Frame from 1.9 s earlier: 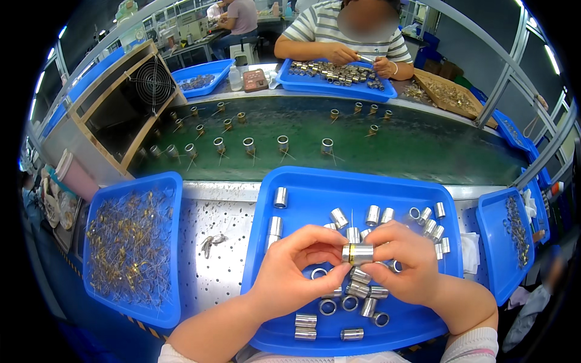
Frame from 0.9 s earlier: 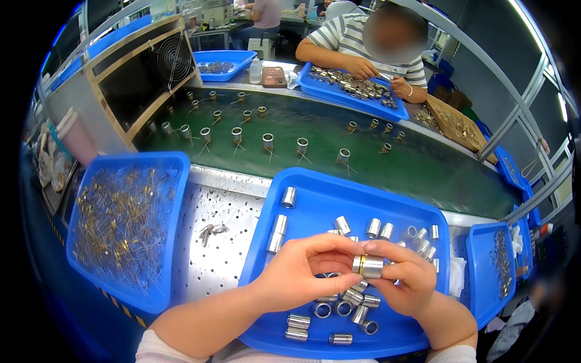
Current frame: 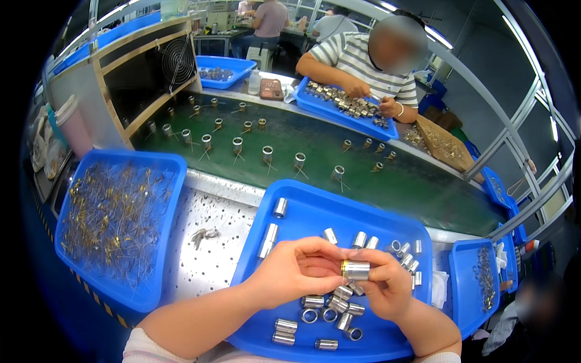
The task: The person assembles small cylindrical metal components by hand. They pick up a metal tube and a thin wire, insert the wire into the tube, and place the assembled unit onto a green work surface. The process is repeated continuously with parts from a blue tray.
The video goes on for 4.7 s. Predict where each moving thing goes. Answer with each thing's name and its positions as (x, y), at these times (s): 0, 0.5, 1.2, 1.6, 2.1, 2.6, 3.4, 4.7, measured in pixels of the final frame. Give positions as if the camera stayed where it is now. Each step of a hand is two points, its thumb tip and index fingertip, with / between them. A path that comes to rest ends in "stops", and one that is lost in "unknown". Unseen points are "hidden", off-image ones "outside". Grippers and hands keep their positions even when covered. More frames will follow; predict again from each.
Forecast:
silver metal tube: (357, 270) (356, 240) (348, 238) hidden hidden hidden hidden hidden
yellow coil with wire leads: (345, 269) (338, 255) hidden hidden hidden hidden hidden hidden
silver metal tube: (338, 172) (338, 172) (338, 172) (352, 178) (355, 176) (374, 263) (374, 271) (374, 271)
yellow coil with wire leads: (337, 177) (337, 177) (337, 177) (345, 177) (353, 177) (369, 263) (367, 271) (366, 272)
left hand: (341, 282)/(344, 256) (339, 268)/(337, 247) (169, 218)/(172, 200) (256, 266)/(265, 254) (330, 246)/(335, 236) (346, 266)/(346, 250) (343, 275)/(342, 262) (345, 268)/(347, 258)
right hand: (355, 281)/(366, 277) (358, 254)/(363, 246) (357, 247)/(356, 234) (354, 185)/(353, 180) (359, 181)/(359, 180) (366, 268)/(363, 265) (356, 283)/(362, 281) (359, 281)/(363, 278)

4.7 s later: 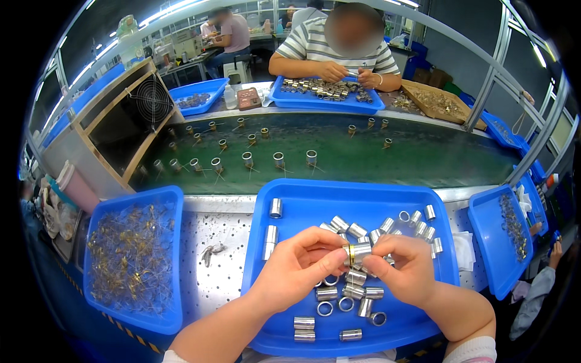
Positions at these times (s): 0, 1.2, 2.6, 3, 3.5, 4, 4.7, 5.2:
silver metal tube: (359, 253) (362, 251) (358, 258) (358, 253) (356, 250) (383, 208) hidden hidden
yellow coil with wire leads: (351, 255) (357, 252) (349, 258) (345, 255) (342, 252) (334, 243) (343, 254) (370, 223)
left hand: (342, 254)/(345, 244) (349, 266)/(348, 242) (349, 274)/(348, 248) (344, 270)/(341, 245) (341, 266)/(337, 242) (331, 253)/(330, 235) (335, 265)/(339, 243) (328, 263)/(330, 228)
right hand: (364, 264)/(367, 260) (363, 270)/(369, 259) (359, 271)/(368, 265) (358, 267)/(368, 260) (359, 263)/(368, 256) (380, 217)/(385, 211) (354, 255)/(338, 245) (378, 229)/(365, 212)

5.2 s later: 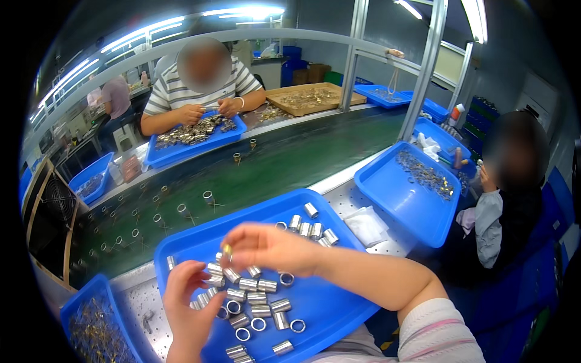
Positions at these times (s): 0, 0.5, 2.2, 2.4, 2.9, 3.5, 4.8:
yellow coil with wire leads: (226, 253) (403, 163) hidden hidden hidden hidden hidden
silver metal tube: (208, 198) (208, 198) (269, 256) (267, 259) (270, 258) (273, 254) (280, 251)
yellow coil with wire leads: (210, 201) (210, 201) (264, 260) (262, 263) (265, 261) (267, 256) (275, 254)
left hand: (224, 297)/(205, 269) (222, 293)/(211, 273) (219, 281)/(219, 268) (221, 284)/(218, 270) (222, 286)/(218, 272) (216, 284)/(214, 266) (218, 285)/(221, 266)
right hand: (238, 254)/(226, 244) (401, 164)/(407, 155) (238, 278)/(239, 274) (236, 282)/(238, 278) (237, 284)/(241, 280) (241, 280)/(234, 270) (241, 279)/(237, 270)

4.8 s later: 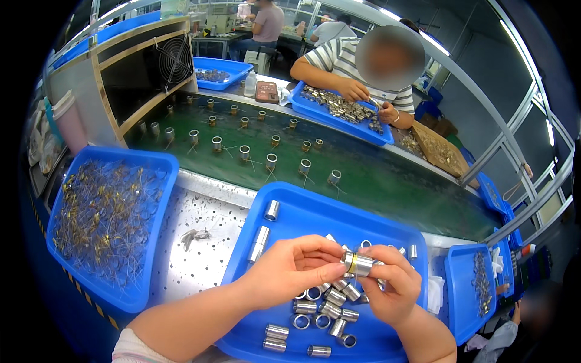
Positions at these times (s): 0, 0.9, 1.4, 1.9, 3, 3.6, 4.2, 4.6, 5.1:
silver metal tube: (359, 264) (350, 274) (340, 277) (341, 274) (337, 274) (347, 272) (347, 271) (348, 269) (350, 267)
yellow coil with wire leads: (352, 263) (343, 273) (331, 276) (334, 273) (329, 271) (338, 270) (334, 270) (334, 268) (336, 264)
left hand: (341, 271)/(345, 253) (338, 284)/(344, 258) (325, 285)/(333, 261) (328, 284)/(333, 259) (328, 281)/(332, 259) (334, 281)/(341, 258) (331, 279)/(335, 257) (331, 278)/(335, 256) (333, 279)/(338, 252)
right hand: (353, 276)/(364, 268) (347, 282)/(356, 278) (341, 287)/(353, 282) (342, 286)/(354, 280) (337, 286)/(349, 281) (346, 281)/(356, 276) (344, 282)/(355, 277) (346, 279)/(355, 272) (348, 277)/(359, 269)

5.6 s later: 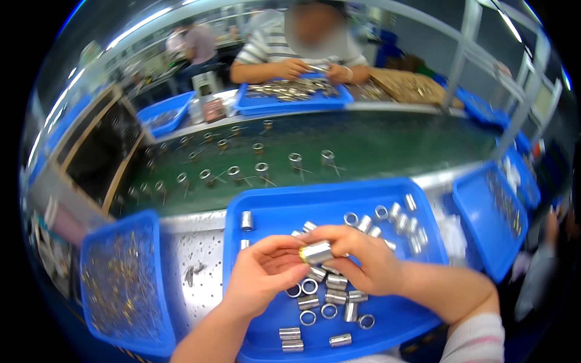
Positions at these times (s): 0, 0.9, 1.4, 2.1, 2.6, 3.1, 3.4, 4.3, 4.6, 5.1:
silver metal tube: (317, 252) (311, 249) (313, 248) (336, 217) (330, 218) stops
yellow coil with wire leads: (303, 255) (297, 253) (300, 250) (294, 244) (311, 256) hidden hidden (311, 248) (214, 264) (125, 265)
left hand: (305, 268)/(303, 242) (302, 263)/(297, 241) (303, 263)/(300, 235) (295, 250)/(298, 233) (307, 267)/(305, 247) (309, 268)/(312, 251) (308, 271)/(310, 260) (306, 267)/(305, 257) (301, 285)/(299, 277) (138, 289)/(134, 286)
right hand: (326, 264)/(333, 254) (321, 260)/(330, 252) (322, 259)/(331, 252) (338, 220)/(339, 209) (324, 232)/(295, 241) (326, 230)/(296, 240) (325, 239)/(295, 248) (306, 307)/(293, 271) (301, 301)/(283, 272) (325, 266)/(309, 258)

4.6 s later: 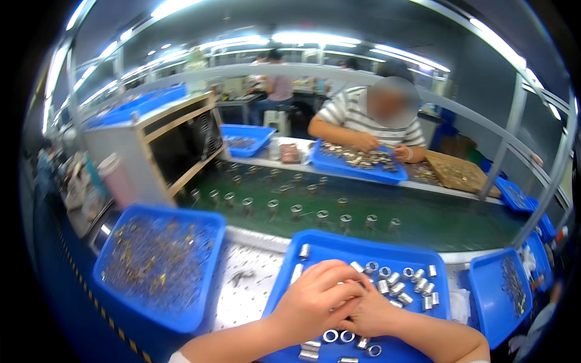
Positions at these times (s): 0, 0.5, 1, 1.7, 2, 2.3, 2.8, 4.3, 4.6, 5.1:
yellow coil with wire leads: (293, 269) (199, 242) hidden hidden hidden hidden hidden hidden hidden hidden
silver metal tube: (394, 225) (394, 225) (394, 225) (408, 223) (378, 262) (370, 279) (374, 285) (353, 298) (356, 291) (372, 291)
yellow coil with wire leads: (393, 229) (393, 229) (393, 229) (381, 252) (374, 263) (364, 280) (369, 287) (357, 302) (360, 295) (376, 293)
white cloth: (459, 305) (459, 305) (459, 305) (459, 305) (459, 305) (459, 305) (459, 305) (459, 305) (459, 321) (411, 305)
left hand: (355, 299)/(359, 290) (199, 265)/(198, 261) (176, 261)/(176, 253) (353, 293)/(356, 289) (353, 274)/(356, 264) (357, 285)/(356, 274) (360, 298)/(362, 280) (349, 316)/(352, 298) (353, 312)/(360, 295) (361, 303)/(370, 296)
right hand: (333, 324)/(327, 298) (362, 302)/(354, 292) (402, 270)/(399, 264) (404, 223)/(407, 224) (384, 270)/(379, 267) (372, 292)/(372, 284) (375, 297)/(375, 294) (474, 277)/(474, 267) (456, 302)/(461, 295) (405, 288)/(402, 285)

